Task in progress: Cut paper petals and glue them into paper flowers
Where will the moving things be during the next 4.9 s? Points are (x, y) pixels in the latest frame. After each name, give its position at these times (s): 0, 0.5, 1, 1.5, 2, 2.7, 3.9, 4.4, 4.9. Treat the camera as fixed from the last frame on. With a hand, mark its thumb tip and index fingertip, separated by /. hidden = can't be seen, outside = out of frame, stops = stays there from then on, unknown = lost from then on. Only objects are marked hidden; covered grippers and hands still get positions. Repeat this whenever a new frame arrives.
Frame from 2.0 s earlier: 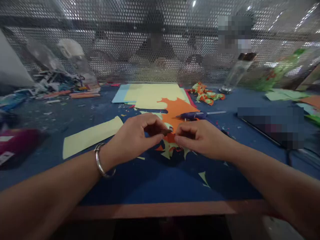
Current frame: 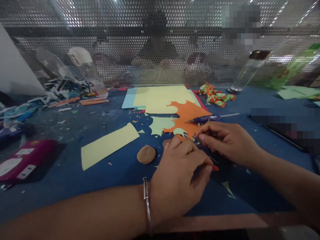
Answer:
small orange paper petal: (215, 168) (223, 165) hidden hidden hidden hidden (150, 151) stops
small dark scissors: (196, 140) (198, 137) (196, 139) (194, 144) (195, 144) (200, 140) (218, 149) stops
left hand: (211, 166)/(212, 171) (223, 166)/(221, 171) (166, 140)/(166, 145) (175, 143)/(173, 140) (183, 158)/(181, 153) (174, 142)/(176, 140) (157, 126)/(157, 121) (160, 126)/(162, 117) (167, 126)/(161, 121)
right hand: (199, 135)/(197, 139) (199, 137)/(211, 150) (199, 135)/(212, 146) (201, 144)/(205, 148) (205, 148)/(209, 151) (212, 151)/(216, 154) (220, 126)/(228, 127) stops

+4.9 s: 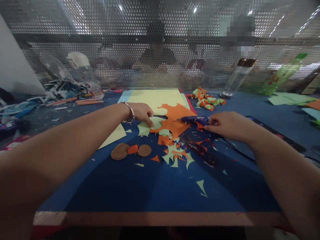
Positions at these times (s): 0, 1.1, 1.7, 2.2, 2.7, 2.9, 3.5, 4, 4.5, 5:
long yellow paper rectangle: (114, 135) (114, 135) (114, 135) (94, 142) (105, 136) (111, 132) (174, 168) (173, 157) (160, 161) (161, 164)
pale green sheet with cut-outs: (149, 125) (150, 107) (141, 116) stops
small dark scissors: (200, 151) (200, 151) (200, 151) (200, 151) (198, 152) (196, 148) hidden hidden (188, 125) (187, 131)
left hand: (153, 127)/(148, 122) (154, 120)/(154, 111) (127, 119)/(123, 111) (119, 131)/(112, 130) unknown
right hand: (204, 127)/(213, 129) (205, 123)/(210, 125) (201, 124)/(205, 126) (205, 124)/(210, 124) (191, 150)/(199, 149) (193, 148)/(198, 150) (191, 135)/(192, 139) (183, 135)/(186, 137) (184, 129)/(185, 131) (185, 135)/(185, 137)

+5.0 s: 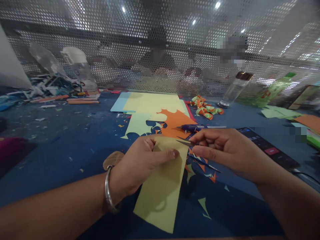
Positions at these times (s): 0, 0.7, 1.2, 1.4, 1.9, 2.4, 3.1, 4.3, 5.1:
long yellow paper rectangle: (163, 183) (166, 183) (169, 187) (169, 192) (169, 196) (169, 199) (171, 202) (181, 208) (170, 207)
small dark scissors: (190, 143) (190, 143) (190, 143) (190, 144) (189, 146) (189, 147) stops
left hand: (183, 152)/(183, 152) (183, 147)/(182, 152) (184, 147)/(184, 154) (185, 149)/(185, 156) (187, 153)/(188, 161) (188, 156)/(190, 163) (190, 160)/(190, 168) (188, 155)/(189, 167) (187, 156)/(188, 168)
right hand: (190, 149)/(188, 149) (191, 150)/(190, 151) (191, 151)/(190, 152) (191, 152)/(189, 152) (191, 154)/(188, 154) (190, 156)/(189, 156) (190, 158)/(189, 157) (190, 160)/(191, 158) (188, 158)/(188, 158)

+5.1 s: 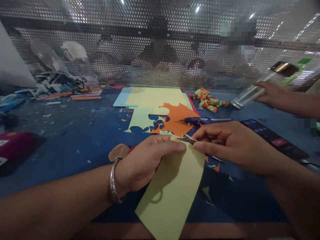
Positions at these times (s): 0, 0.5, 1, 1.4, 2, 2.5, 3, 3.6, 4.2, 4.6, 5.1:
left hand: (190, 145)/(191, 157) (190, 147)/(190, 156) (189, 146)/(190, 155) (190, 143)/(190, 153) (189, 140)/(189, 151) (189, 141)/(187, 152) (189, 142)/(190, 153) (190, 144)/(191, 154) (190, 144)/(193, 154) (192, 146)/(193, 155) (191, 147)/(188, 155)

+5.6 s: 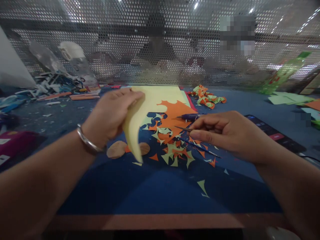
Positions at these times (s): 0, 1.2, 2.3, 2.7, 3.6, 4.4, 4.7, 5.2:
long yellow paper rectangle: (133, 125) (103, 129) stops
small dark scissors: (189, 130) (180, 141) (189, 156) stops
thin yellow paper sliver: hidden hidden (179, 114) (180, 121) (181, 136) (182, 138) (182, 137) (182, 133)
left hand: (145, 95)/(149, 102) (165, 119)/(164, 114) (181, 125)/(177, 121) (179, 132)/(176, 128) (185, 137)/(179, 139) (192, 142)/(183, 144) (190, 141)/(183, 146) (191, 140)/(182, 146)
right hand: (189, 135)/(190, 138) (179, 150)/(181, 148) (186, 141)/(178, 140) (182, 145)/(176, 148) (183, 132)/(183, 133) (181, 132)/(186, 131) (179, 133)/(187, 129) (184, 121)/(187, 131)

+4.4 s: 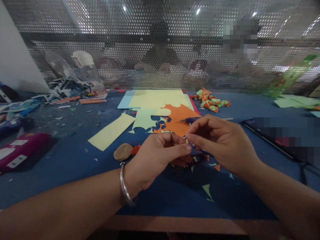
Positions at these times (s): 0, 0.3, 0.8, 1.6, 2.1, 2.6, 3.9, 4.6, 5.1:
thin yellow paper sliver: (187, 141) (186, 141) (187, 137) (190, 140) (183, 135) (171, 122) (174, 133) (179, 140) (180, 143)
thin blue pen refill: hidden hidden (206, 153) (206, 153) (206, 153) hidden (198, 134) (190, 139) (190, 142)
left hand: (196, 146)/(187, 148) (194, 145)/(187, 150) (196, 144)/(187, 149) (197, 149)/(187, 154) (188, 139)/(175, 131) (171, 121)/(165, 116) (180, 134)/(174, 135) (184, 144)/(180, 143) (185, 147)/(182, 143)
right hand: (186, 136)/(191, 135) (184, 137)/(192, 133) (189, 126)/(192, 135) (189, 132)/(193, 139) (187, 132)/(192, 138) (198, 148)/(200, 149) (209, 142)/(212, 143) (204, 145)/(203, 146) (204, 147)/(201, 149)

